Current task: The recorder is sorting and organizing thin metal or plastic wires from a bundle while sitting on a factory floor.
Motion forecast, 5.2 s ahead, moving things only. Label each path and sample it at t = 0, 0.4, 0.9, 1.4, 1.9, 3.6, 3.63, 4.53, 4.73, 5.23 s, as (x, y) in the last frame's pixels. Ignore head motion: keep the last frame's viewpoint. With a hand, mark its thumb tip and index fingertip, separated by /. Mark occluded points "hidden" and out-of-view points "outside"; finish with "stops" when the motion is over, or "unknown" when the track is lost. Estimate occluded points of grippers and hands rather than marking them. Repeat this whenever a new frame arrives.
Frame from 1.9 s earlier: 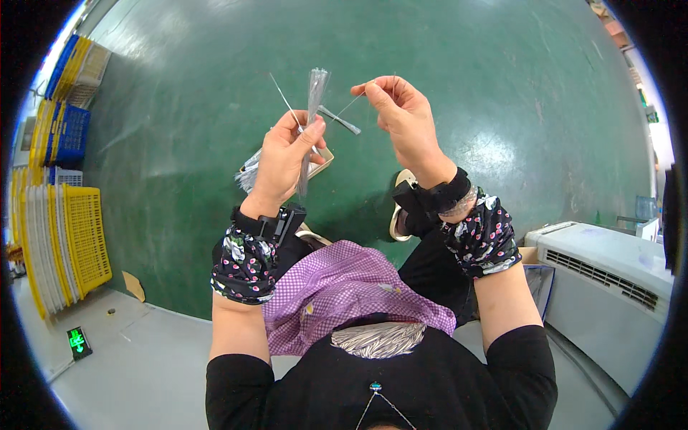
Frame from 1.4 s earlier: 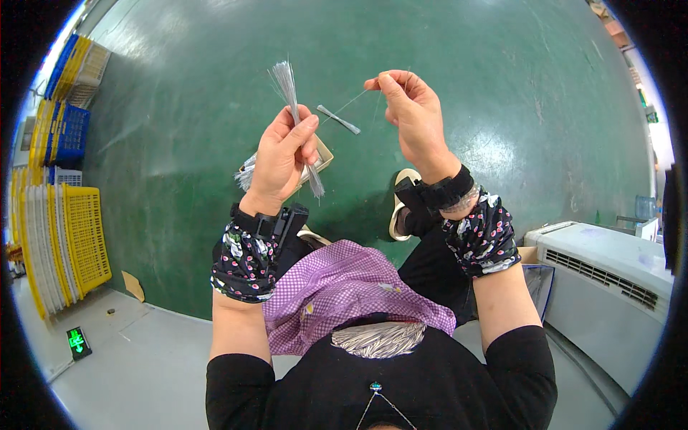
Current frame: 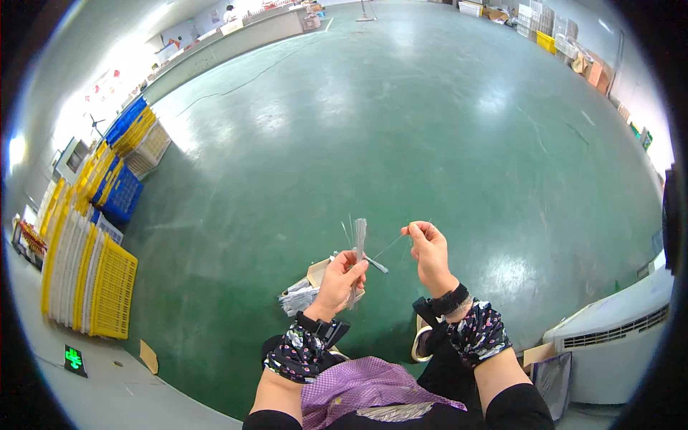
bundle of thin silver wires: (357, 263) (351, 261) (361, 265) (369, 270) (363, 270) (342, 265) (342, 265) (352, 272) (349, 272) (330, 259)
few loose thin wire strands: (396, 242) (430, 231) (403, 255) (390, 274) (429, 222) (387, 288) (387, 288) (400, 300) (397, 296) (370, 271)
left hand: (365, 264)/(364, 258) (355, 261)/(360, 256) (356, 264)/(368, 258) (367, 272)/(376, 267) (367, 271)/(373, 266) (358, 253)/(367, 254) (358, 254)/(367, 255) (371, 270)/(375, 268) (367, 267)/(372, 266) (345, 251)/(350, 252)
right hand: (414, 225)/(411, 226) (436, 211)/(432, 211) (391, 241)/(390, 241) (385, 245)/(382, 246) (457, 199)/(453, 194) (376, 263)/(372, 270) (376, 263)/(372, 271) (379, 272)/(379, 281) (377, 268)/(378, 277) (374, 268)/(373, 277)

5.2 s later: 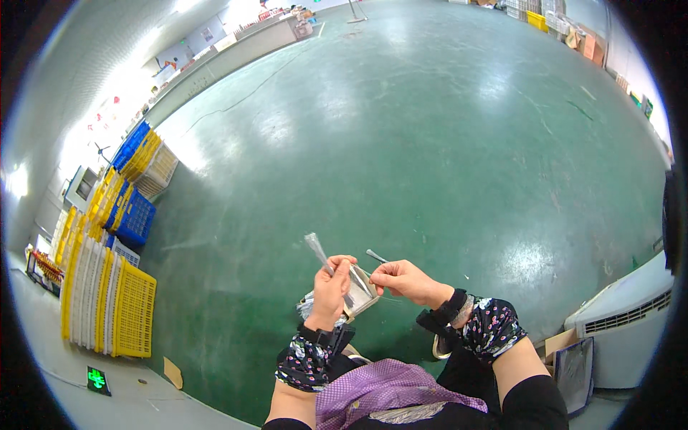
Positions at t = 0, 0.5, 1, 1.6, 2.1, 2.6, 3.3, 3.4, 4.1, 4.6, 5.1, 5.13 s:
bundle of thin silver wires: (330, 270) (298, 272) (352, 297) (397, 332) (348, 280) (349, 281) (345, 277) (343, 276) stops
few loose thin wire strands: (371, 279) (347, 266) (385, 283) (396, 290) (383, 292) (383, 293) (378, 278) stops
left hand: (345, 261)/(350, 261) (301, 256)/(305, 254) (368, 281)/(367, 276) (409, 327)/(418, 320) (367, 269)/(369, 269) (370, 268)/(370, 265) (359, 264)/(362, 265) (357, 263)/(361, 265) (346, 261)/(351, 260) stops
right hand: (374, 276)/(374, 285) (386, 277)/(384, 283) (390, 269)/(388, 283) (384, 273)/(378, 274) (385, 274)/(382, 277) (384, 279)/(380, 283) (381, 283)/(383, 291) (384, 280)/(387, 289) (387, 278)/(388, 278) stops

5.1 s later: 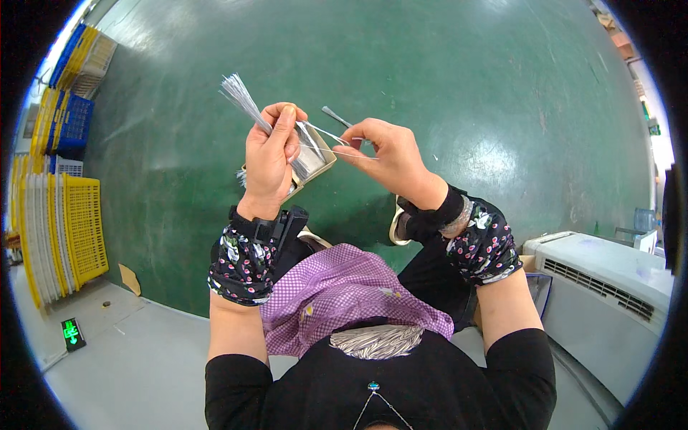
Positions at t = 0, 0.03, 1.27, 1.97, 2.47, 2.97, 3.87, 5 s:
few loose thin wire strands: (334, 137) (335, 136) (337, 136) (339, 139) (340, 130) (334, 140) (328, 139) (318, 138)
left hand: (286, 110)/(294, 110) (287, 110)/(294, 109) (287, 110)/(295, 110) (288, 113)/(296, 114) (286, 111)/(291, 113) (289, 117)/(294, 118) (285, 115)/(287, 119) (275, 116)/(280, 118)
right hand: (342, 144)/(349, 141) (343, 144)/(349, 141) (348, 148)/(350, 144) (351, 150)/(353, 145) (348, 138)/(349, 148) (349, 151)/(345, 155) (349, 159)/(343, 149) (339, 149)/(340, 149)

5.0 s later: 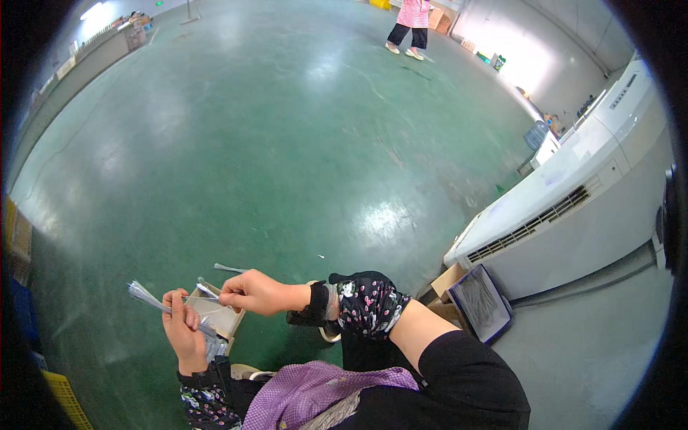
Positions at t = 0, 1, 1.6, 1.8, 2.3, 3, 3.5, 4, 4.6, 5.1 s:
bundle of thin silver wires: (175, 313) (207, 310) (220, 303) (221, 304) (221, 307) stops
few loose thin wire strands: (209, 300) (234, 298) (244, 277) (244, 278) (245, 279) (252, 278) (250, 282) (256, 273) (252, 280) (255, 279)
left hand: (174, 296)/(178, 296) (226, 298)/(228, 296) (212, 293)/(229, 293) (215, 294)/(230, 291) (214, 294)/(227, 291) (219, 296)/(222, 290) (216, 296)/(221, 294) (221, 296)/(225, 304) stops
right hand: (225, 302)/(227, 301) (229, 305)/(210, 287) (231, 267)/(221, 267) (224, 276)/(222, 273) (224, 278)/(225, 278) (226, 268)/(228, 270) (223, 269)/(228, 275) (240, 241)/(244, 256) (225, 269)/(225, 271) (227, 260)/(226, 263)

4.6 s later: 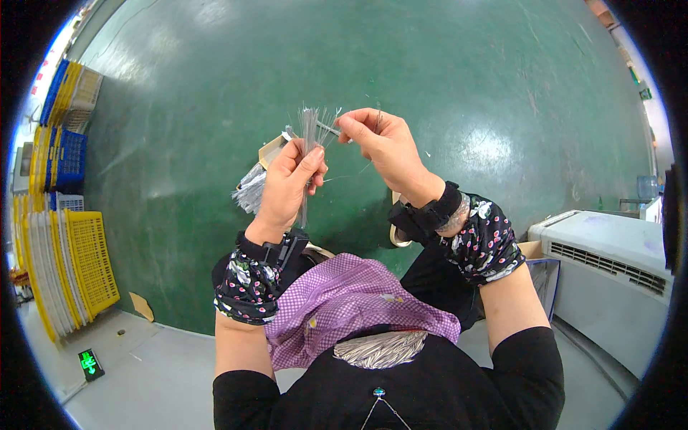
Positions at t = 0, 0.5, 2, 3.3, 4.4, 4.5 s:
bundle of thin silver wires: (307, 167) (310, 169) (315, 177) (320, 184) (287, 170) (288, 168)
few loose thin wire strands: (373, 147) (377, 147) (383, 159) (375, 106) (334, 177) (337, 174)
left hand: (316, 151)/(319, 152) (320, 153)/(321, 159) (306, 149)/(329, 166) (323, 157)/(341, 177) (311, 152)/(313, 161) (307, 152)/(309, 160)
right hand: (345, 120)/(341, 123) (352, 111)/(346, 115) (335, 130)/(329, 131) (399, 74)/(391, 77) (323, 167)/(314, 177) (321, 167)/(312, 177)

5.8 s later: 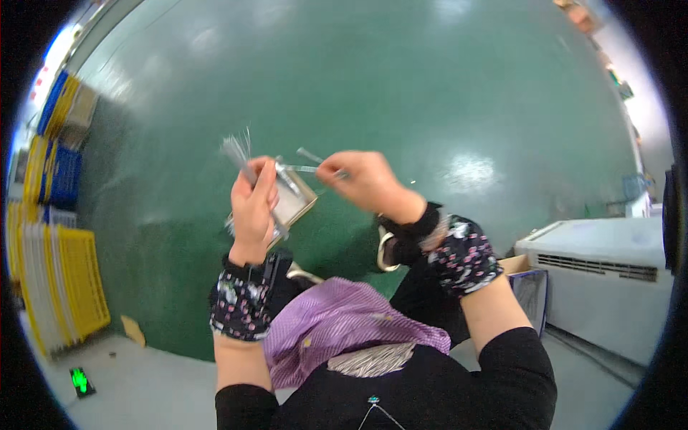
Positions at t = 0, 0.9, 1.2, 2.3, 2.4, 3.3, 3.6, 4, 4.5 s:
bundle of thin silver wires: (258, 188) (235, 204) (297, 224) (274, 196) (274, 196) (265, 195) (265, 194) (268, 193) (264, 198)
few loose thin wire strands: (310, 169) (279, 157) (304, 162) (314, 191) (314, 191) (309, 182) stops
left hand: (268, 167)/(272, 164) (240, 176)/(237, 173) (311, 208)/(318, 200) (292, 173)/(297, 169) (292, 172)/(296, 167) (275, 170)/(282, 167) (270, 168)/(278, 166) (273, 167)/(280, 163) (266, 171)/(274, 168)
right hand: (323, 175)/(325, 169) (357, 138)/(350, 144) (326, 172)/(321, 188) (326, 188)/(319, 197) (325, 190)/(320, 199) (326, 190)/(327, 197) (326, 190)/(328, 189) (327, 193)/(330, 184) (327, 187)/(325, 200)

